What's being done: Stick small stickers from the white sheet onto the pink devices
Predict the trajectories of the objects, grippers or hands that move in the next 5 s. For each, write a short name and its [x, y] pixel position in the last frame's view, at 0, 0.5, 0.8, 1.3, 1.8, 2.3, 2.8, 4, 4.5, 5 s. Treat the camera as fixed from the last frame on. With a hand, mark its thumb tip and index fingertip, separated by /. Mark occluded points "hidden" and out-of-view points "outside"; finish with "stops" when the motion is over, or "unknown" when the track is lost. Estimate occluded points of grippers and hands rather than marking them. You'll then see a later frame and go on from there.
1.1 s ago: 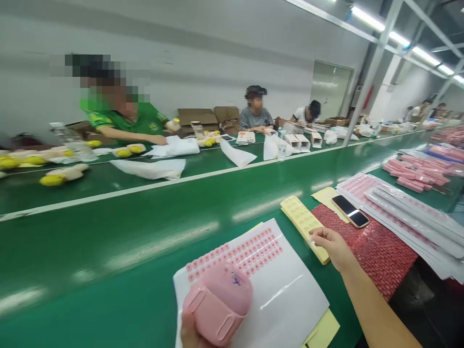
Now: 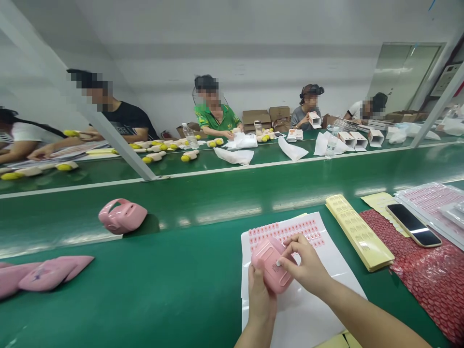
pink device with handle: [273, 264] [273, 266] [264, 259] [245, 254] [241, 256] [244, 255] [243, 254] [256, 251] [286, 261] [286, 263]
left hand: [258, 257]/[264, 247] [245, 255]/[258, 245] [234, 256]/[243, 246] [221, 259]/[234, 237] [227, 258]/[238, 243] [233, 260]/[250, 244] [233, 261]/[249, 245] [259, 258]/[239, 240] [292, 279]/[265, 247] [290, 278]/[268, 248]
right hand: [281, 260]/[282, 263] [340, 243]/[338, 246] [368, 245]/[369, 249] [283, 230]/[278, 222] [267, 229]/[265, 234] [257, 246]/[255, 253] [256, 252]/[256, 252] [275, 215]/[273, 222] [278, 252]/[277, 256] [280, 251]/[276, 255]

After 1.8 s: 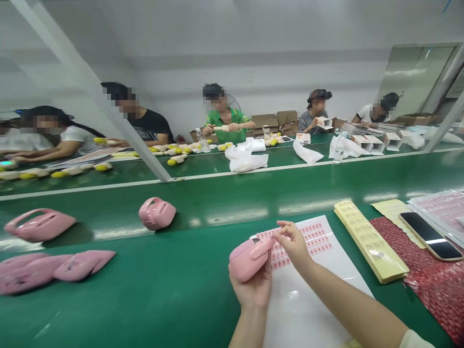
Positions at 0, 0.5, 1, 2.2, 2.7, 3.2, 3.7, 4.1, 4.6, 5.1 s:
pink device with handle: [251, 259] [250, 260] [250, 259] [265, 255] [303, 269] [302, 272] [308, 269] [311, 270] [320, 277] [296, 230]
left hand: [236, 260]/[247, 245] [241, 263]/[258, 248] [242, 263]/[257, 248] [268, 262]/[248, 243] [300, 286]/[273, 251] [297, 284]/[276, 252] [298, 285]/[280, 254] [300, 283]/[283, 260] [307, 293]/[291, 264] [284, 268]/[272, 247]
right hand: [275, 233]/[273, 238] [265, 249]/[263, 256] [264, 256]/[264, 256] [283, 219]/[281, 226] [286, 256]/[286, 261] [289, 256]/[284, 260] [294, 271]/[287, 239] [292, 260]/[286, 237] [297, 240]/[289, 238] [299, 214]/[303, 216]

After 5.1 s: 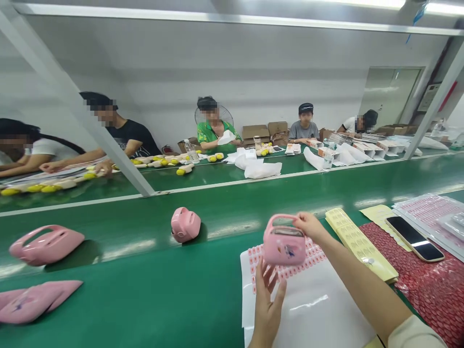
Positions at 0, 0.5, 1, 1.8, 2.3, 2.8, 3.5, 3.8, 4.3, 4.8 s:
pink device with handle: [284, 243] [295, 199] [328, 194] stops
pink device with handle: [186, 224] [186, 224] [186, 224] [186, 224] [186, 224] [186, 224] [239, 216] [292, 236] [287, 279] [268, 271]
left hand: [277, 283]/[264, 261] [292, 293]/[294, 279] [293, 296]/[296, 281] [292, 303]/[295, 285] [293, 305]/[295, 286] [246, 256]/[236, 240] [239, 222]/[238, 226] [288, 256]/[295, 253] [246, 268]/[275, 253] [250, 267]/[256, 250]
right hand: [291, 224]/[295, 226] [290, 198]/[292, 196] [375, 252]/[372, 256] [367, 261]/[369, 266] [367, 258]/[372, 265] [367, 256]/[370, 263] [353, 244]/[348, 235] [289, 237]/[298, 209] [297, 247]/[296, 215] [285, 254]/[287, 254]

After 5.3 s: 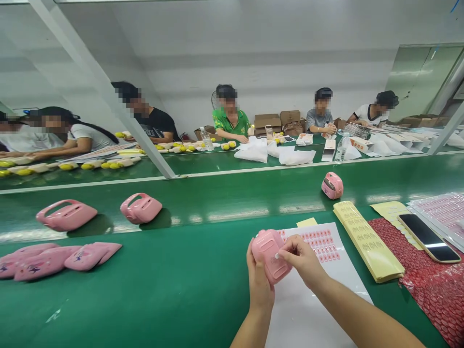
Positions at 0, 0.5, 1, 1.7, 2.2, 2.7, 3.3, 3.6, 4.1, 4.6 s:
pink device with handle: [271, 255] [269, 254] [271, 255] [272, 255] [272, 255] [257, 249] [244, 247] [240, 247] [244, 247] [250, 247]
left hand: [256, 250]/[255, 238] [258, 251]/[251, 242] [254, 251]/[256, 241] [259, 253]/[255, 242] [244, 251]/[258, 239] [229, 245]/[242, 234] [219, 252]/[244, 235] [223, 250]/[244, 234] [227, 252]/[247, 237] [234, 254]/[251, 237]
right hand: [278, 254]/[281, 257] [278, 255]/[281, 260] [283, 246]/[281, 242] [271, 264]/[280, 230] [371, 222]/[369, 226] [380, 243]/[381, 247] [284, 233]/[279, 231] [285, 227]/[283, 228] [260, 238]/[262, 242] [261, 243]/[263, 249]

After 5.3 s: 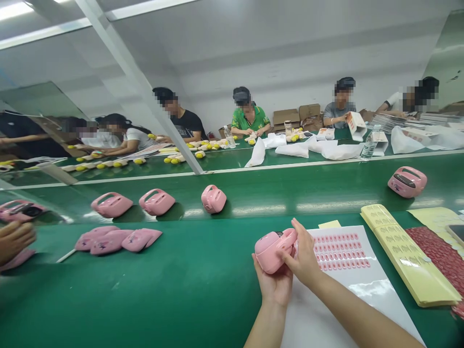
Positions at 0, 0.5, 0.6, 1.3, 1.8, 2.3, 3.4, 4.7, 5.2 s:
pink device with handle: [275, 251] [272, 251] [271, 250] [310, 260] [324, 268] [321, 266] [336, 286] [344, 190] [344, 190]
left hand: [258, 253]/[276, 239] [257, 250]/[270, 237] [255, 250]/[269, 237] [316, 276]/[285, 238] [319, 287]/[301, 247] [318, 290]/[297, 248] [333, 311]/[301, 256] [323, 293]/[327, 275] [323, 293]/[327, 274]
right hand: [280, 249]/[290, 224] [301, 228]/[296, 224] [301, 232]/[297, 229] [316, 221]/[315, 227] [317, 252]/[318, 256] [314, 252]/[317, 257] [320, 251]/[318, 249] [425, 253]/[417, 257] [424, 260]/[424, 265]

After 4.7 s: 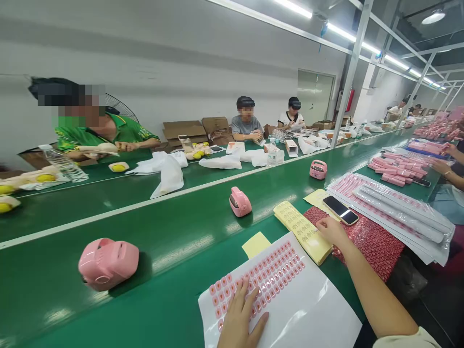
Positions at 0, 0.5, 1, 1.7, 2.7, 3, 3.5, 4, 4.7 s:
pink device with handle: [109, 263] [109, 263] [109, 263] [149, 246] [237, 301] [205, 325] [198, 308] [185, 319] [185, 319]
left hand: [257, 313]/[259, 289] [257, 312]/[259, 289] [255, 310]/[258, 290] [151, 251]/[129, 255] [195, 295]/[220, 266] [218, 306]/[220, 282] [167, 313]/[187, 282] [179, 312]/[174, 299] [184, 310]/[176, 301]
right hand: [316, 223]/[314, 228] [318, 228]/[318, 231] [316, 229]/[317, 231] [306, 257]/[307, 261] [205, 312]/[203, 309] [234, 270]/[233, 266] [230, 257]/[236, 256] [215, 298]/[219, 299] [217, 299]/[216, 308]

